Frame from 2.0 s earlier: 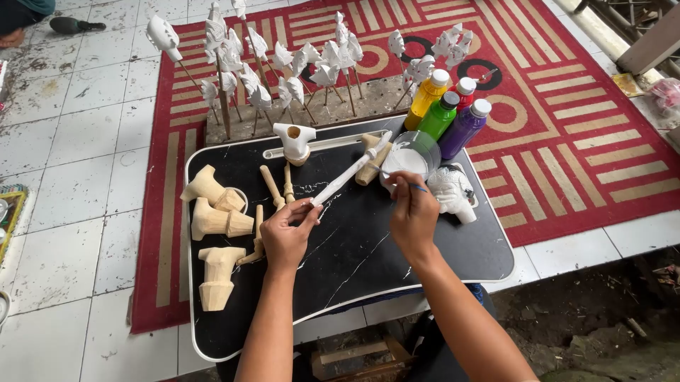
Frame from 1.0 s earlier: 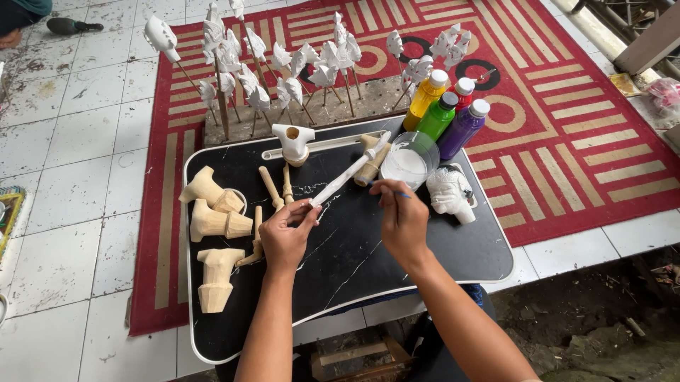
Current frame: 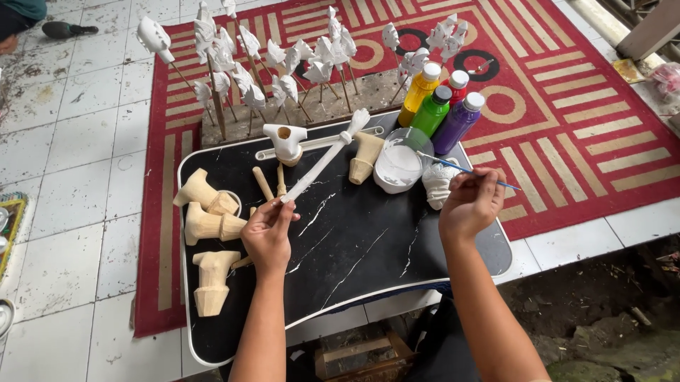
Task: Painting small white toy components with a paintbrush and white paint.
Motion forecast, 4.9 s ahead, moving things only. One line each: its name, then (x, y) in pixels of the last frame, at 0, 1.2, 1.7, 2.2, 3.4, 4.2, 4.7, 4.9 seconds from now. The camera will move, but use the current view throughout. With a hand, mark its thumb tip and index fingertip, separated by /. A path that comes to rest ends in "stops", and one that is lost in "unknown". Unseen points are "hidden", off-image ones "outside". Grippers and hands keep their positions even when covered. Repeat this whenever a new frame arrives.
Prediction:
white-painted wooden puppet arm: (325, 158) (328, 160) (326, 161) (327, 159) (349, 171) stops
thin blue paintbrush: (469, 172) (435, 140) (427, 138) (421, 142) (468, 152) (427, 161) stops
left hand: (292, 203)/(284, 197) (291, 203)/(286, 200) (290, 203)/(285, 200) (288, 202)/(283, 200) (303, 206)/(303, 204) stops
right hand: (496, 175)/(480, 174) (449, 128)/(434, 138) (433, 130)/(422, 138) (424, 134)/(415, 142) (494, 149)/(475, 152) (441, 159)/(421, 162) (440, 156)/(420, 160) (437, 155)/(418, 159)

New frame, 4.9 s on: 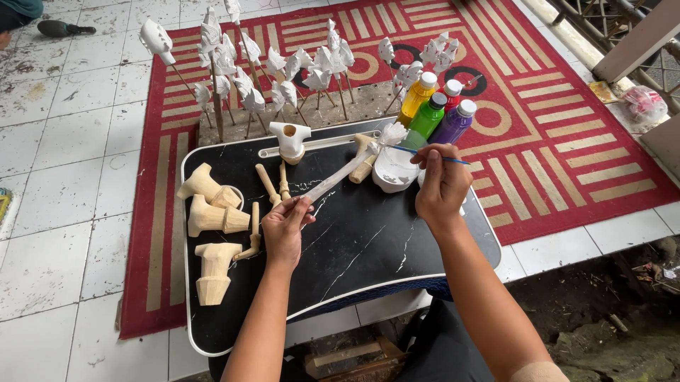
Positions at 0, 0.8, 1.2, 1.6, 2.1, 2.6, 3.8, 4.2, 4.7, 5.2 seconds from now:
thin blue paintbrush: (424, 154) (419, 162) (430, 157) (423, 160) (423, 169) (431, 158) (437, 153) (422, 161) (419, 163) (437, 153)
right hand: (436, 150)/(418, 154) (430, 161)/(411, 164) (440, 158)/(423, 158) (436, 160)/(418, 161) (434, 166)/(414, 168) (445, 159)/(427, 158) (450, 155)/(433, 153) (434, 161)/(417, 162) (432, 164)/(414, 165) (451, 155)/(434, 153)

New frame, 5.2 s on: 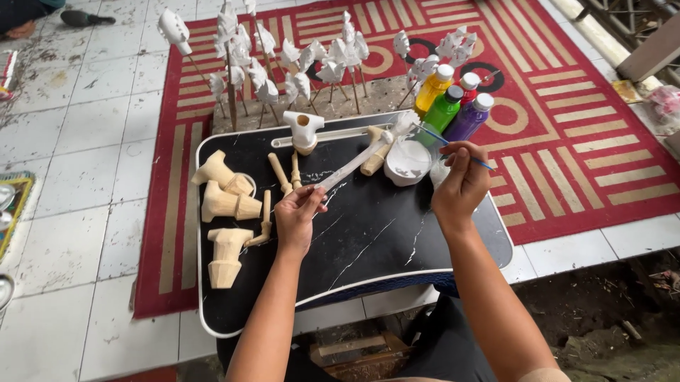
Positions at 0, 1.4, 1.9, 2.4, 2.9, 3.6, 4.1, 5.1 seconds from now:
thin blue paintbrush: (452, 146) (429, 148) (442, 145) (424, 174) (379, 194) (406, 184) (390, 185) (420, 172)
right hand: (466, 149)/(449, 147) (434, 138)/(427, 148) (451, 136)/(438, 143) (434, 170)/(414, 174) (388, 201)/(373, 198) (408, 185)/(395, 182) (402, 187)/(387, 190) (427, 171)/(410, 173)

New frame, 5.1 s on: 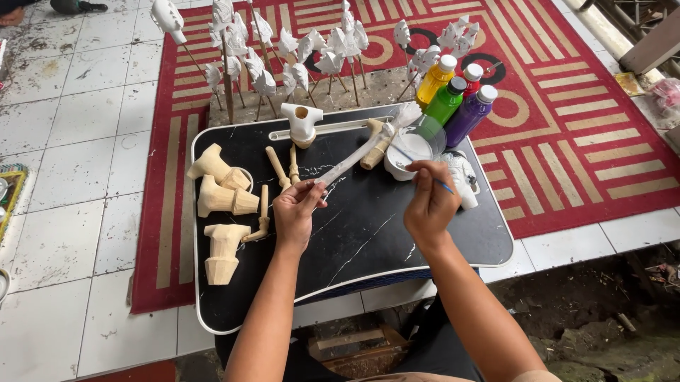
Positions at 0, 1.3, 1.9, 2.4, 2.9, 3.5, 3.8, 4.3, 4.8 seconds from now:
thin blue paintbrush: (421, 168) (378, 183) (382, 185) (417, 163) (374, 190) (367, 209) (404, 186) (371, 204) (374, 205)
right hand: (429, 167)/(411, 169) (391, 184)/(375, 188) (389, 189)/(375, 191) (430, 167)/(412, 167) (387, 192)/(371, 196) (379, 218)/(365, 214) (413, 191)/(397, 187) (384, 213)/(369, 209) (385, 215)/(371, 211)

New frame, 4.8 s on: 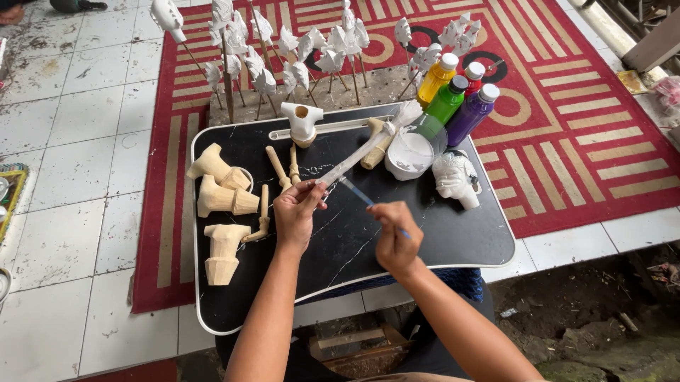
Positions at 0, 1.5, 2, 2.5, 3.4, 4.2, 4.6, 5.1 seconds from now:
thin blue paintbrush: (374, 206) (387, 184) (418, 170) (373, 199) (366, 198) (369, 193) (408, 174) (418, 170)
right hand: (385, 215)/(371, 212) (392, 185)/(380, 188) (424, 167)/(407, 170) (382, 202)/(367, 201) (373, 199)/(359, 201) (381, 192)/(366, 195) (410, 176)/(395, 176) (422, 167)/(405, 169)

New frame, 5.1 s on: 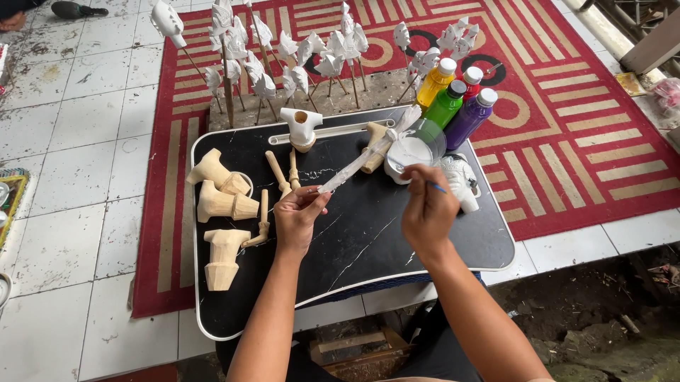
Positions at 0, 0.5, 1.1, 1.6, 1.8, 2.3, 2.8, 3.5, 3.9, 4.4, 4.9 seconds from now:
thin blue paintbrush: (416, 174) (393, 182) (396, 192) (413, 187) (391, 194) (403, 190) (419, 171) (418, 170) (413, 203) (428, 208) (425, 207)
right hand: (420, 171)/(404, 173) (403, 182)/(388, 185) (403, 193)/(389, 194) (415, 185)/(400, 183) (403, 193)/(386, 196) (411, 193)/(394, 191) (430, 175)/(415, 176) (429, 175)/(412, 175) (435, 205)/(419, 206) (450, 205)/(437, 208) (446, 204)/(433, 208)

